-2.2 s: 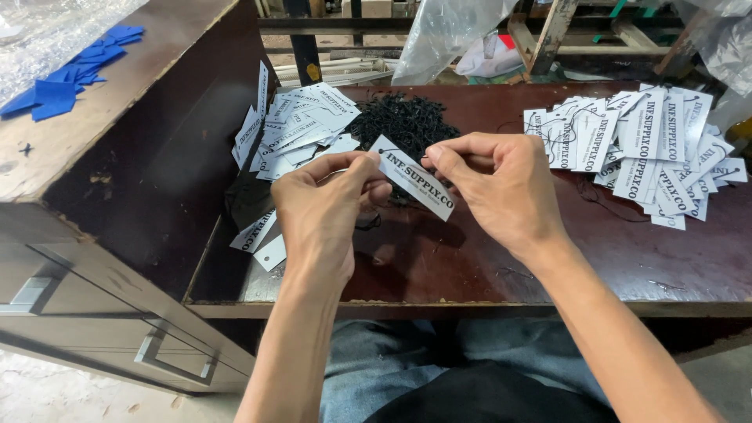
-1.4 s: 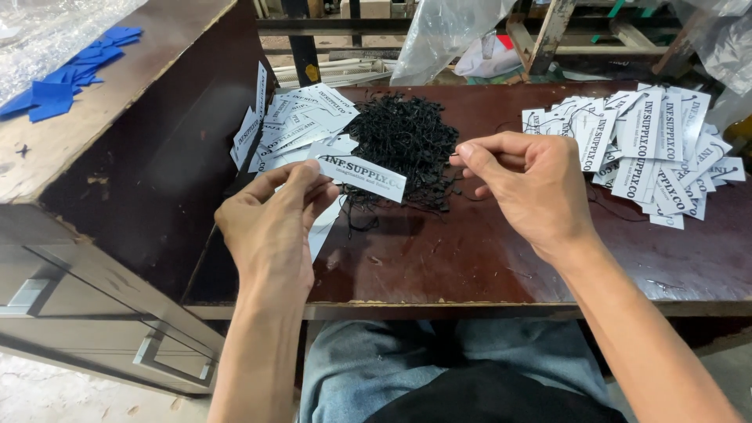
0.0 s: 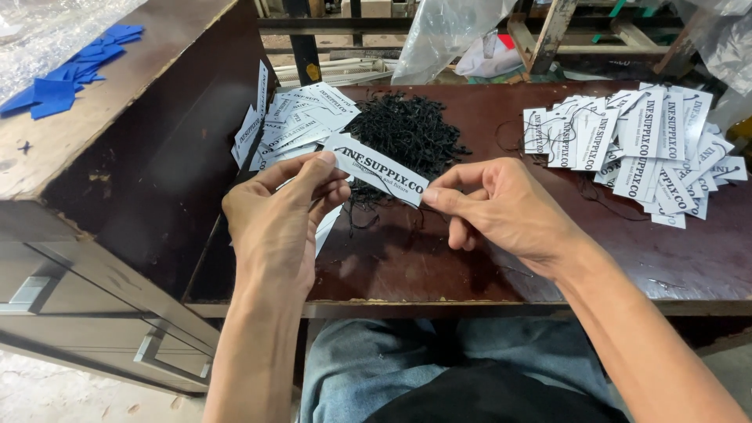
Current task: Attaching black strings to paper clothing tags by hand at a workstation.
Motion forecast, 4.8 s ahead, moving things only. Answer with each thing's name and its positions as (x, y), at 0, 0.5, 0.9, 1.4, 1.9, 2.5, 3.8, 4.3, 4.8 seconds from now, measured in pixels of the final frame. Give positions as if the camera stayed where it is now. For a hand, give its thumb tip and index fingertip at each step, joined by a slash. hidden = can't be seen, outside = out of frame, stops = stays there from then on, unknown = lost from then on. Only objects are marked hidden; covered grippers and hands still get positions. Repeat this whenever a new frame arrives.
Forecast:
white printed paper tag: (376, 170) (439, 136) (600, 115) (593, 130) (584, 133) stops
thin black string: (370, 173) (438, 136) (574, 121) (566, 131) (566, 131) hidden hidden hidden hidden
thin black string: hidden hidden hidden hidden hidden (427, 162) (428, 172) (438, 176) (439, 169)
left hand: (333, 155)/(328, 156) (352, 164)/(343, 165) (342, 175)/(343, 177) (335, 174)/(337, 176) (343, 182)/(346, 179) (403, 170)/(409, 171) (420, 179)/(426, 177) (430, 182)/(439, 178) (430, 189)/(457, 151)
right hand: (429, 200)/(420, 206) (476, 170)/(473, 171) (624, 150)/(622, 151) (617, 157)/(608, 159) (432, 173)/(432, 162) (437, 156)/(431, 142) (438, 153)/(433, 148) (422, 150)/(417, 169) (426, 163)/(430, 174)

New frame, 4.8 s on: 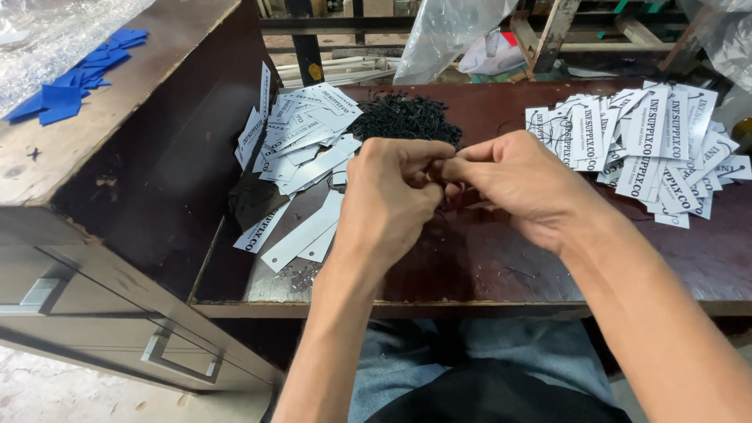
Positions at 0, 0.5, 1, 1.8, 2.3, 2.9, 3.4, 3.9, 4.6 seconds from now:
white printed paper tag: hidden hidden hidden hidden hidden hidden hidden (318, 138) (360, 151)
thin black string: (441, 172) (431, 175) (396, 156) (375, 162) (407, 149) (432, 171) (431, 180) (435, 177) (426, 184)
left hand: (432, 191)/(458, 153) (430, 147)/(438, 143) (357, 106)/(367, 107) (307, 101)/(321, 109) (408, 149)/(415, 152) (384, 175)/(385, 164) (316, 174)/(311, 156) (298, 146)/(305, 154) (357, 163)/(348, 147)
right hand: (428, 165)/(432, 176) (410, 198)/(403, 188) (425, 190)/(425, 191) (417, 193)/(424, 183) (407, 148)/(402, 144) (436, 149)/(439, 150) (432, 163)/(439, 162) (438, 158)/(443, 159) (426, 177)/(429, 165)

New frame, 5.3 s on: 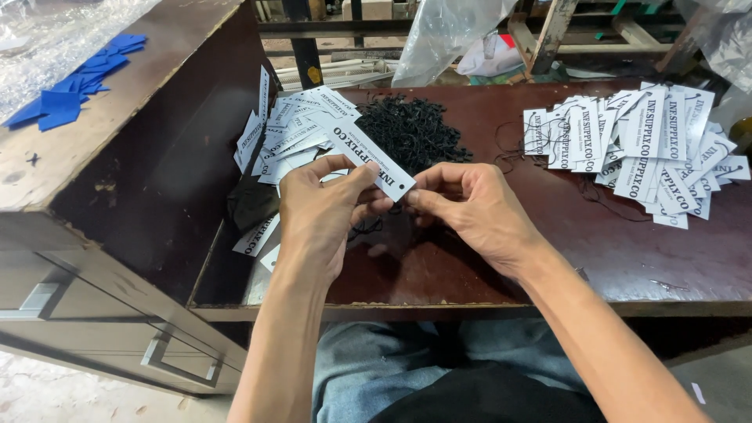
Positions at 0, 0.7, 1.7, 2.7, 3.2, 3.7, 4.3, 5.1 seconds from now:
white printed paper tag: (370, 161) (384, 158) (386, 145) (375, 168) (383, 183) (416, 211) (409, 210) (634, 112)
thin black string: (407, 200) (397, 198) (415, 182) (416, 167) (428, 170) (405, 216) (399, 209) (616, 123)
left hand: (376, 171)/(371, 167) (387, 174)/(381, 162) (407, 184)/(386, 161) (360, 202)/(356, 179) (352, 202)/(358, 189) (380, 213)/(386, 204) (381, 186)/(385, 178) (365, 180)/(367, 174)
right hand: (403, 198)/(400, 191) (397, 195)/(398, 195) (416, 170)/(410, 163) (470, 131)/(470, 133) (504, 123)/(503, 127) (471, 170)/(477, 159) (431, 217)/(426, 214) (627, 122)/(651, 126)

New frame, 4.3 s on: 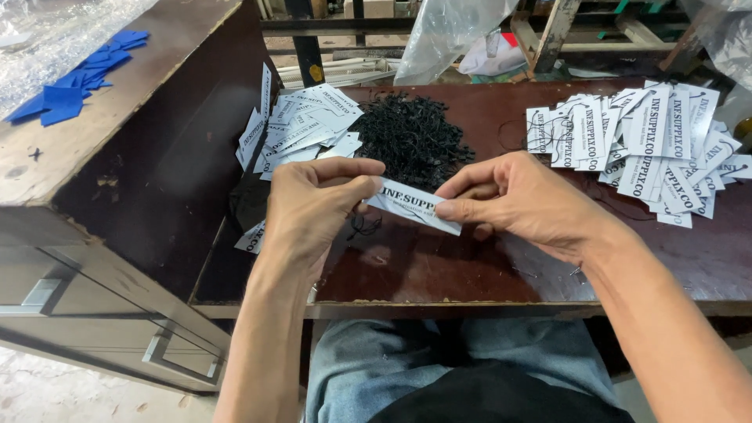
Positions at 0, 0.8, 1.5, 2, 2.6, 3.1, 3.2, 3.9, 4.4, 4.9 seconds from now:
white printed paper tag: (414, 206) (639, 110) (637, 116) stops
thin black string: (402, 206) (620, 121) hidden hidden hidden hidden hidden hidden hidden hidden
thin black string: hidden hidden hidden (413, 193) (413, 181) (416, 185) (415, 184) (415, 180) (420, 189) (429, 172)
left hand: (384, 183)/(388, 174) (369, 177)/(370, 171) (366, 194)/(370, 182) (374, 194)/(383, 185) (396, 183)/(404, 191) (415, 181)/(410, 182) (407, 183)/(403, 183) (410, 176)/(418, 183) (413, 178)/(407, 170) (437, 180)/(425, 168)
right hand: (435, 214)/(429, 211) (632, 120)/(656, 124) (461, 173)/(462, 168) (420, 189)/(419, 190) (419, 185)/(426, 180) (405, 195)/(413, 176) (408, 195)/(414, 176) (410, 186)/(414, 174) (408, 205)/(411, 181) (418, 158)/(407, 178)

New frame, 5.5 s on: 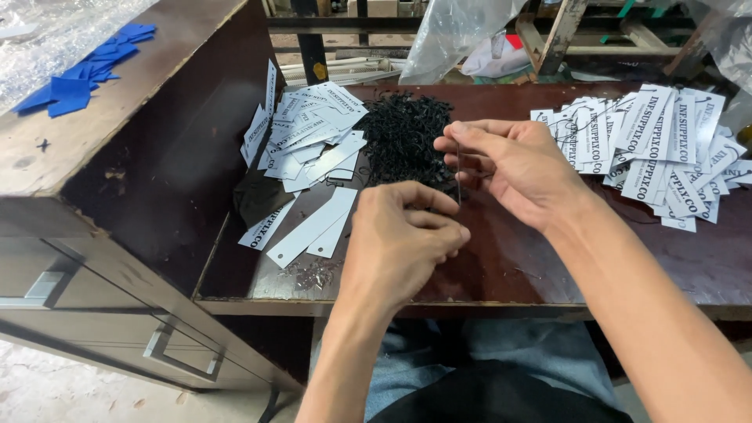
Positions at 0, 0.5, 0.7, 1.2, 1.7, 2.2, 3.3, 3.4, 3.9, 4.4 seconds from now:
white printed paper tag: (305, 234) (305, 234) (305, 234) (320, 207) (315, 199) (370, 197) (374, 167) (374, 167) (382, 165) (376, 155)
thin black string: (458, 179) (463, 178) (465, 164) (470, 179) (467, 177) (429, 186) (411, 188) (409, 188) (415, 200) (403, 196)
left hand: (457, 241)/(460, 219) (456, 261)/(462, 247) (397, 219)/(405, 205) (322, 217)/(314, 197) (302, 193)/(309, 190) (348, 188)/(338, 163) (355, 179)/(329, 148) (355, 180)/(330, 149) (367, 174)/(335, 143) (398, 188)/(367, 158)
right hand: (451, 125)/(445, 133) (466, 99)/(460, 102) (468, 115)/(461, 117) (458, 154)/(457, 154) (458, 155)/(453, 151) (423, 187)/(422, 176) (407, 191)/(406, 191) (407, 193)/(408, 193) (412, 184)/(412, 177) (404, 191)/(401, 179)

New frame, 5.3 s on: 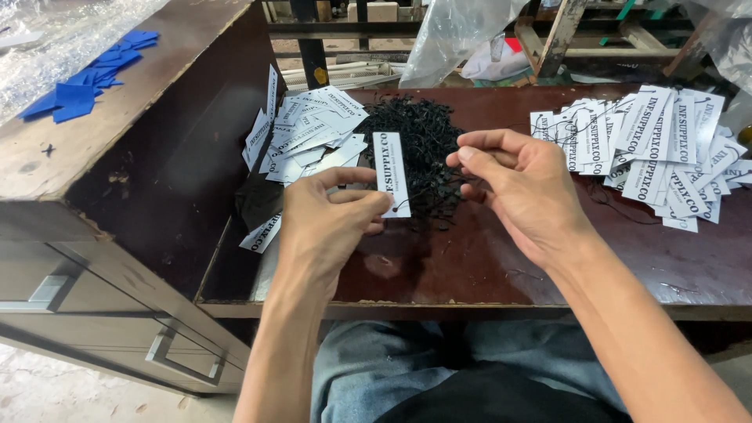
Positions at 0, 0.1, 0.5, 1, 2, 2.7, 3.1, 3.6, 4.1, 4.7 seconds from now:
white printed paper tag: (391, 175) (386, 176) (391, 189) (376, 184) (452, 136) (597, 121) (594, 114) stops
thin black string: (423, 186) (423, 183) (420, 178) (419, 188) (445, 142) hidden hidden hidden hidden hidden
thin black string: hidden hidden hidden hidden hidden hidden hidden (425, 190) (433, 165) (419, 177)
left hand: (389, 205)/(380, 181) (382, 205)/(375, 183) (359, 202)/(367, 182) (346, 200)/(351, 179) (363, 152)/(351, 132) (352, 165)/(356, 161) (349, 182)/(357, 174) (401, 179)/(410, 174) (433, 149)/(445, 163) (370, 137)/(369, 139)
right hand: (459, 152)/(455, 141) (464, 153)/(462, 141) (480, 151)/(477, 141) (487, 167)/(483, 157) (490, 165)/(487, 165) (600, 116)/(607, 122) (456, 173)/(462, 163) (427, 183)/(426, 180) (426, 173)/(416, 176) (461, 209)/(455, 212)

